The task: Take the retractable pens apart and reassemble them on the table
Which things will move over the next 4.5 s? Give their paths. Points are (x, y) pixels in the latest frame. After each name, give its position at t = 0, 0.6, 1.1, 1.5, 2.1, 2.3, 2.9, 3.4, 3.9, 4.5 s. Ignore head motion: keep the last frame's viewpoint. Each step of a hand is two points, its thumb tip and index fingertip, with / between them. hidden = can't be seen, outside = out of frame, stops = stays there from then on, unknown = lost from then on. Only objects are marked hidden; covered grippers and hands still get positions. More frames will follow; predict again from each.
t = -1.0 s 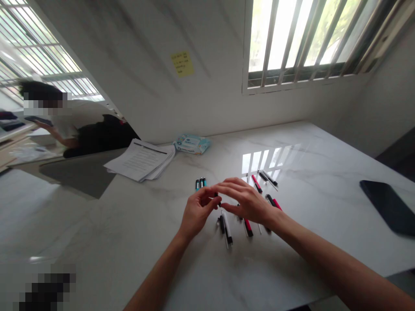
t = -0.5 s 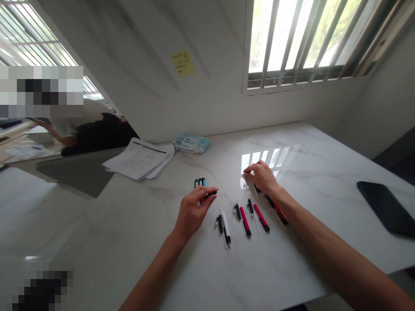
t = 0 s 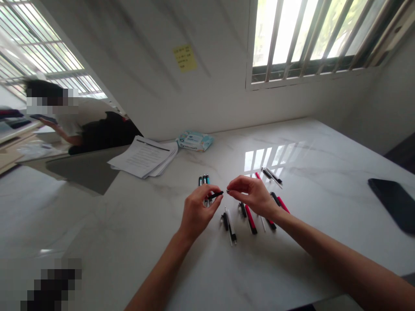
black pen grip section: (216, 194) (218, 198) (218, 197) (219, 198) (218, 198) (221, 191) (214, 184) stops
red pen barrel: (257, 176) (257, 176) (257, 176) (257, 176) (257, 176) (257, 176) (257, 176) (257, 176) (263, 180) (226, 201)
left hand: (221, 196)/(221, 194) (224, 197)/(224, 196) (224, 198)/(224, 196) (226, 199)/(226, 199) (227, 199)/(225, 197) (227, 197)/(223, 194) (222, 191)/(217, 186) stops
right hand: (228, 195)/(228, 190) (228, 196)/(226, 191) (229, 197)/(226, 194) (229, 196)/(228, 199) (228, 198)/(229, 200) (224, 202)/(226, 204) (265, 190)/(252, 166) (268, 189)/(250, 167) (269, 186)/(249, 171) (230, 212)/(214, 194)

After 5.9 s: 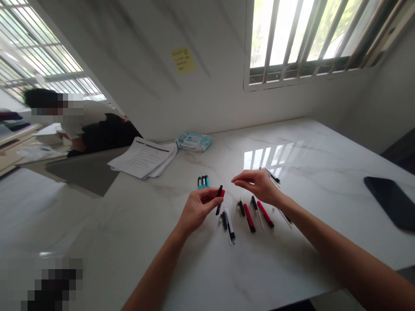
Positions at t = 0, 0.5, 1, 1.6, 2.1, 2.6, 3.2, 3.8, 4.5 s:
black pen grip section: (220, 191) (223, 193) (224, 196) (217, 190) (217, 189) (216, 189) (219, 192) (222, 194) (203, 182)
red pen barrel: (221, 200) (223, 203) (223, 204) (219, 196) (218, 197) (218, 195) (221, 199) (224, 202) (209, 190)
thin white ink refill: hidden hidden hidden (254, 179) (252, 176) (251, 179) (239, 175) (235, 181) (200, 171)
left hand: (225, 199)/(226, 193) (228, 202)/(229, 196) (229, 203)/(230, 197) (224, 197)/(221, 191) (223, 197)/(221, 191) (223, 196)/(221, 191) (226, 199)/(224, 193) (230, 201)/(229, 196) (212, 191)/(209, 185)
right hand: (235, 184)/(232, 183) (230, 192)/(227, 188) (228, 195)/(225, 193) (258, 184)/(262, 185) (261, 178)/(260, 181) (260, 180)/(259, 183) (239, 175)/(241, 173) (233, 187)/(235, 185) (227, 206)/(224, 209)

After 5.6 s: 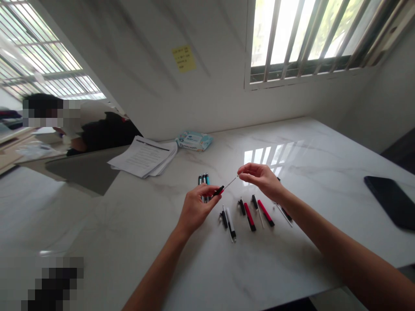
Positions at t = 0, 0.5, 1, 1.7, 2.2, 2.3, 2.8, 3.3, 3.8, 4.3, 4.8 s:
black pen grip section: (219, 191) (221, 193) (232, 185) (242, 177) (234, 185) (232, 186) (227, 189) stops
red pen barrel: (217, 194) (217, 197) (224, 199) (210, 193) (211, 193) (213, 193) (213, 195) (215, 198) (214, 195) stops
thin white ink refill: (230, 182) (230, 187) (221, 192) (226, 183) (224, 189) hidden hidden hidden hidden hidden hidden
left hand: (221, 195)/(222, 190) (225, 197)/(226, 192) (228, 200)/(228, 191) (215, 192)/(216, 189) (217, 194)/(219, 192) (218, 194)/(220, 193) (220, 195)/(224, 195) (222, 197)/(226, 197) (222, 195)/(223, 194) (222, 196)/(223, 199) (220, 195)/(221, 196)
right hand: (239, 177)/(239, 174) (232, 188)/(232, 186) (235, 187)/(235, 184) (242, 180)/(235, 177) (237, 188)/(229, 183) (235, 189)/(229, 184) (231, 191)/(231, 189) (230, 186)/(240, 197) (233, 192)/(231, 189) (231, 190)/(233, 196) (234, 193)/(232, 189)

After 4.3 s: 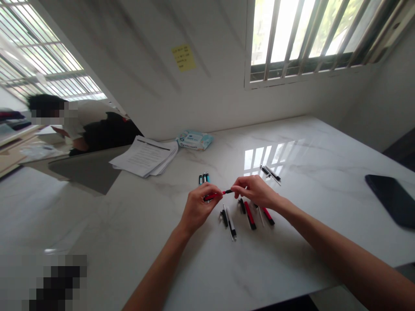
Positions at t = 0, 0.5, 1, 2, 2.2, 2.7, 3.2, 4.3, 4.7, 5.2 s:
black pen grip section: (228, 192) (228, 189) (228, 189) (228, 188) (228, 189) (228, 192) (225, 193) (220, 190) (217, 193) (213, 197)
red pen barrel: (213, 196) (212, 195) (213, 195) (215, 193) (215, 193) (216, 195) (210, 195) (214, 182) (209, 184) (210, 180)
left hand: (223, 195)/(223, 198) (220, 194)/(221, 195) (223, 195)/(221, 193) (223, 194)/(224, 192) (223, 195)/(224, 192) (222, 196)/(224, 195) (219, 195)/(223, 186) (199, 190)/(201, 186) (202, 190)/(204, 187) (205, 191)/(208, 185)
right hand: (231, 189)/(233, 195) (234, 192)/(232, 188) (231, 190)/(233, 191) (231, 191)/(233, 189) (231, 191)/(234, 192) (230, 190)/(235, 194) (228, 194)/(230, 197) (220, 192)/(218, 180) (213, 196)/(214, 188) (230, 184)/(225, 179)

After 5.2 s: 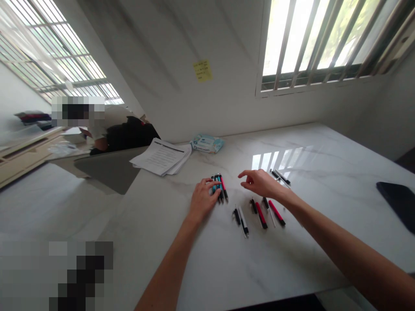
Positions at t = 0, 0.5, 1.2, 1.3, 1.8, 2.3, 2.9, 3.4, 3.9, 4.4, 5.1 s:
black pen grip section: (254, 206) (254, 206) (249, 193) (246, 195) (234, 189) (236, 190) (240, 193) stops
silver pen tip: hidden hidden hidden hidden (251, 198) (249, 188) (248, 189) (248, 190) (249, 190) (249, 192) hidden
left hand: (219, 189)/(221, 184) (221, 188)/(223, 184) (234, 189)/(235, 183) (243, 197)/(242, 186) (238, 192)/(240, 189) (239, 193)/(239, 187) (242, 196)/(242, 194) stops
right hand: (243, 183)/(238, 179) (257, 196)/(248, 179) (252, 200)/(243, 184) (250, 202)/(242, 190) (255, 196)/(248, 198) (251, 192)/(249, 192) (250, 193)/(247, 187) (248, 191)/(247, 192) (250, 192)/(248, 192) (250, 196)/(249, 196) (249, 192)/(253, 205)

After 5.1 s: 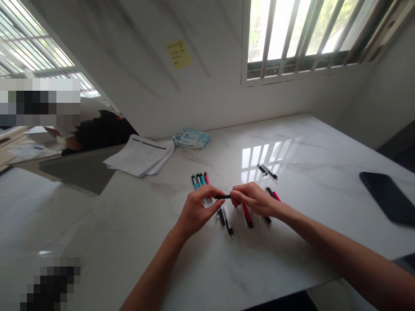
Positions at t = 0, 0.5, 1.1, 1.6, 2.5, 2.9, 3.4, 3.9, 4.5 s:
black pen grip section: (223, 197) (215, 186) (217, 188) (216, 187) (219, 194) (211, 187) (215, 188) (221, 194) (224, 199)
red pen barrel: (247, 215) (247, 215) (247, 215) (247, 213) (224, 204) (216, 195) (219, 197) (222, 202) (225, 205)
left hand: (225, 200)/(224, 197) (220, 190)/(222, 185) (222, 193)/(216, 189) (221, 192)/(216, 188) (227, 199)/(225, 194) (220, 192)/(217, 188) (222, 194)/(221, 189) (227, 199)/(228, 194) (230, 205)/(231, 202)
right hand: (232, 194)/(237, 207) (237, 205)/(235, 202) (236, 201)/(234, 202) (249, 223)/(235, 191) (228, 218)/(213, 189) (237, 204)/(234, 204) (234, 196)/(234, 196) (234, 189)/(231, 190) (232, 194)/(231, 192)

